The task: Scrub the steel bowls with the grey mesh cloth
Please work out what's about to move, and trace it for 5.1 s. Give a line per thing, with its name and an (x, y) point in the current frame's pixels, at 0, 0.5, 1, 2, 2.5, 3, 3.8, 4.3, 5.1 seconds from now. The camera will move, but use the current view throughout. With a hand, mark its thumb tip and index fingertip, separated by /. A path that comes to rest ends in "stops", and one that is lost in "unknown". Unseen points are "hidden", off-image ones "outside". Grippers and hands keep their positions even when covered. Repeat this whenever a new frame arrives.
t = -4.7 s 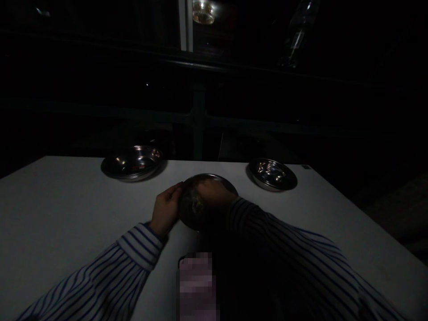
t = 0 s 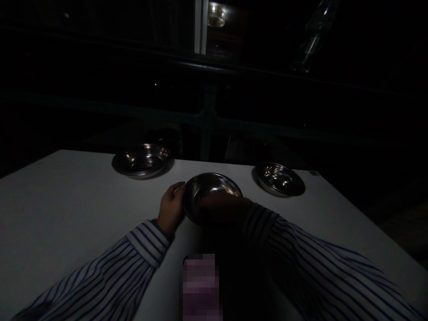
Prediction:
grey mesh cloth: hidden (195, 196) hidden hidden (196, 201) (196, 201) (196, 200) (201, 203) (197, 206)

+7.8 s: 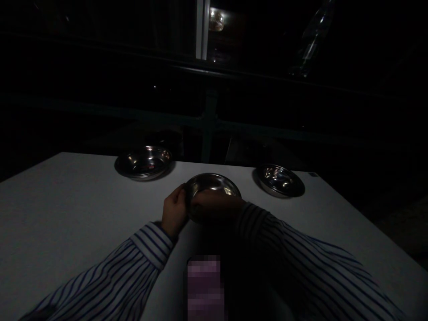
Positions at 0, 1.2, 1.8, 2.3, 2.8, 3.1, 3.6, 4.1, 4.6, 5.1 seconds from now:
grey mesh cloth: (196, 210) hidden (203, 198) (201, 204) (200, 201) (200, 200) (197, 197) (197, 200) (196, 203) (203, 203)
right hand: (196, 211)/(194, 212) (203, 213)/(200, 215) (205, 193)/(201, 190) (206, 204)/(201, 204) (206, 213)/(198, 213) (201, 198)/(198, 197) (200, 193)/(197, 191) (207, 217)/(200, 216) (198, 199)/(194, 200) (208, 211)/(203, 210)

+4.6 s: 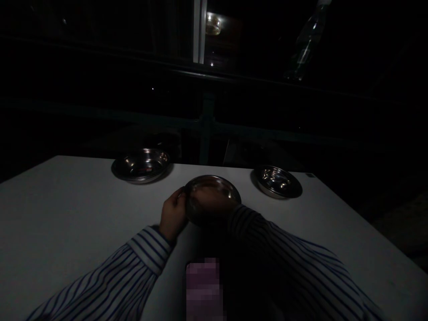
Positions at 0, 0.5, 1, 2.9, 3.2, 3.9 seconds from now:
grey mesh cloth: (195, 205) (202, 205) hidden hidden (199, 198) (206, 210)
right hand: (196, 202)/(192, 202) (206, 214)/(201, 212) (213, 218)/(205, 219) (199, 218)/(193, 220) (202, 201)/(200, 199) (217, 212)/(212, 208)

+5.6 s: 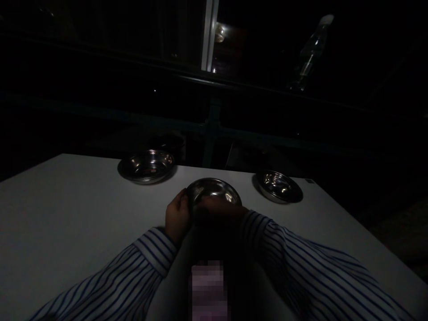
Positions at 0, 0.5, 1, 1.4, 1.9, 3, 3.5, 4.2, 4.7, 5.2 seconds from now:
grey mesh cloth: (199, 210) (197, 201) (193, 196) (190, 195) (191, 200) (194, 212) (197, 185) (193, 201) (222, 181) (223, 181)
left hand: (186, 196)/(189, 189) (186, 195)/(188, 189) (185, 194)/(190, 190) (181, 193)/(186, 189) (182, 193)/(185, 188) (181, 193)/(186, 189) (187, 193)/(190, 188) (184, 194)/(189, 189) (183, 194)/(184, 190) (179, 190)/(182, 192)
right hand: (200, 215)/(198, 218) (200, 200)/(196, 197) (192, 194)/(188, 191) (185, 194)/(183, 190) (209, 223)/(203, 221) (195, 213)/(192, 214) (200, 194)/(194, 194) (194, 206)/(189, 202) (219, 177)/(215, 172) (221, 177)/(220, 168)

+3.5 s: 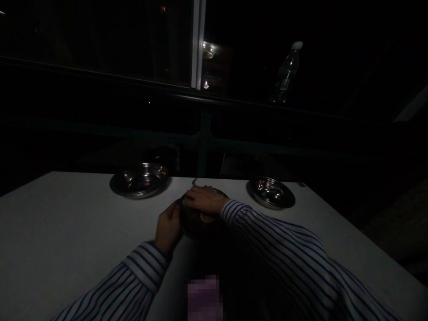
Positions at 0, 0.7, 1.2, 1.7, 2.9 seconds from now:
grey mesh cloth: (193, 196) (188, 213) (216, 190) (217, 191) (204, 186)
left hand: (182, 204)/(186, 199) (179, 206)/(184, 200) (178, 206)/(180, 202) (174, 202)/(177, 204) (195, 183)/(200, 181)
right hand: (195, 205)/(190, 205) (189, 217)/(184, 214) (213, 187)/(209, 182) (215, 187)/(214, 178) (204, 197)/(202, 176)

